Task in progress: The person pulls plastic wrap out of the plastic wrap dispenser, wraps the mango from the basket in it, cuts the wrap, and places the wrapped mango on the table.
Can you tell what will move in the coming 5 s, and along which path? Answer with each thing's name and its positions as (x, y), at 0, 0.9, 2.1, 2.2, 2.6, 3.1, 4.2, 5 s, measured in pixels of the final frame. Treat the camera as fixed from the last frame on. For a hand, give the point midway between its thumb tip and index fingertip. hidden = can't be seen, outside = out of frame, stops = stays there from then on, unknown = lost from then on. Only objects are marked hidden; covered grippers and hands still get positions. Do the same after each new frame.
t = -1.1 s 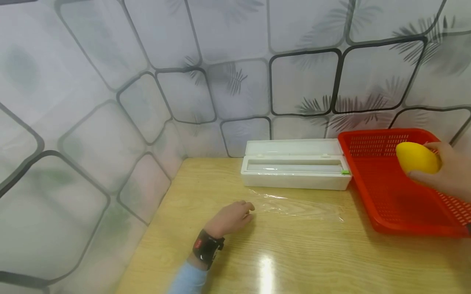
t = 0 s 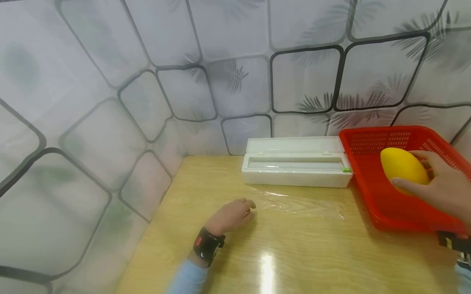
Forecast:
yellow mango: (405, 170) (396, 176) (387, 178) (385, 178) (380, 180) (364, 185) (323, 202) (313, 202)
right hand: (401, 164) (396, 172) (383, 174) (381, 174) (373, 176) (358, 182) (319, 202) (311, 202)

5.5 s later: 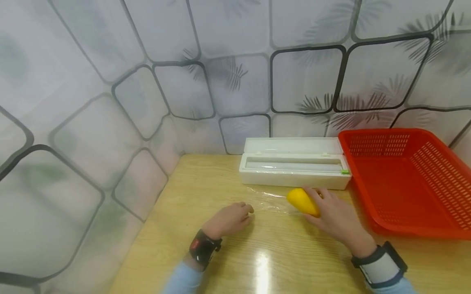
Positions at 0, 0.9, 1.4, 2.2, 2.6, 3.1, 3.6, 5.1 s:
yellow mango: (304, 203) (295, 199) (294, 200) (292, 196) stops
clear plastic wrap sheet: (286, 203) (286, 203) (286, 203) (286, 203) (286, 203) (278, 191) (277, 190) (278, 182)
left hand: (252, 215) (253, 216) (253, 217) (253, 215) (253, 206) (248, 208) (249, 208) (252, 197)
right hand: (304, 202) (296, 200) (294, 200) (292, 197) stops

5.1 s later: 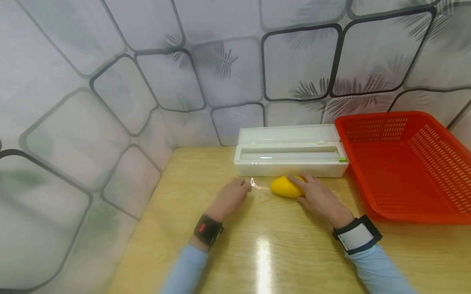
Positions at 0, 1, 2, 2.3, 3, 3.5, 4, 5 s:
clear plastic wrap sheet: (268, 185) (280, 180) (283, 175) (285, 176) (300, 186) (304, 190) (301, 183) (294, 180)
left hand: (247, 191) (272, 173) (285, 179) (288, 187) stops
right hand: (292, 188) (292, 189) (293, 187) (295, 187) (330, 209) (329, 206) (322, 199) (303, 181)

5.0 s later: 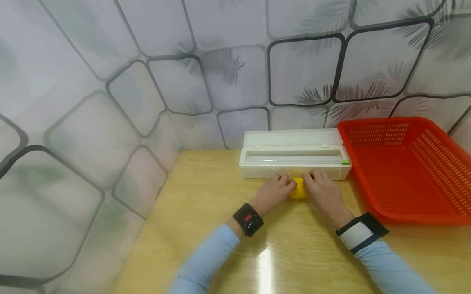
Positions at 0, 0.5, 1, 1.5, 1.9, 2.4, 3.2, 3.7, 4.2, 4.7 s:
left hand: (290, 187) (289, 185) (287, 182) (285, 184) (284, 184) (287, 187) (286, 183) (286, 179) stops

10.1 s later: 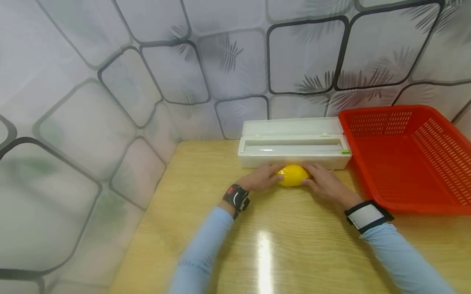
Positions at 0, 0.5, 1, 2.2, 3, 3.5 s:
left hand: (286, 170) (287, 173) (286, 174) (284, 181) stops
right hand: (300, 173) (300, 176) (299, 177) stops

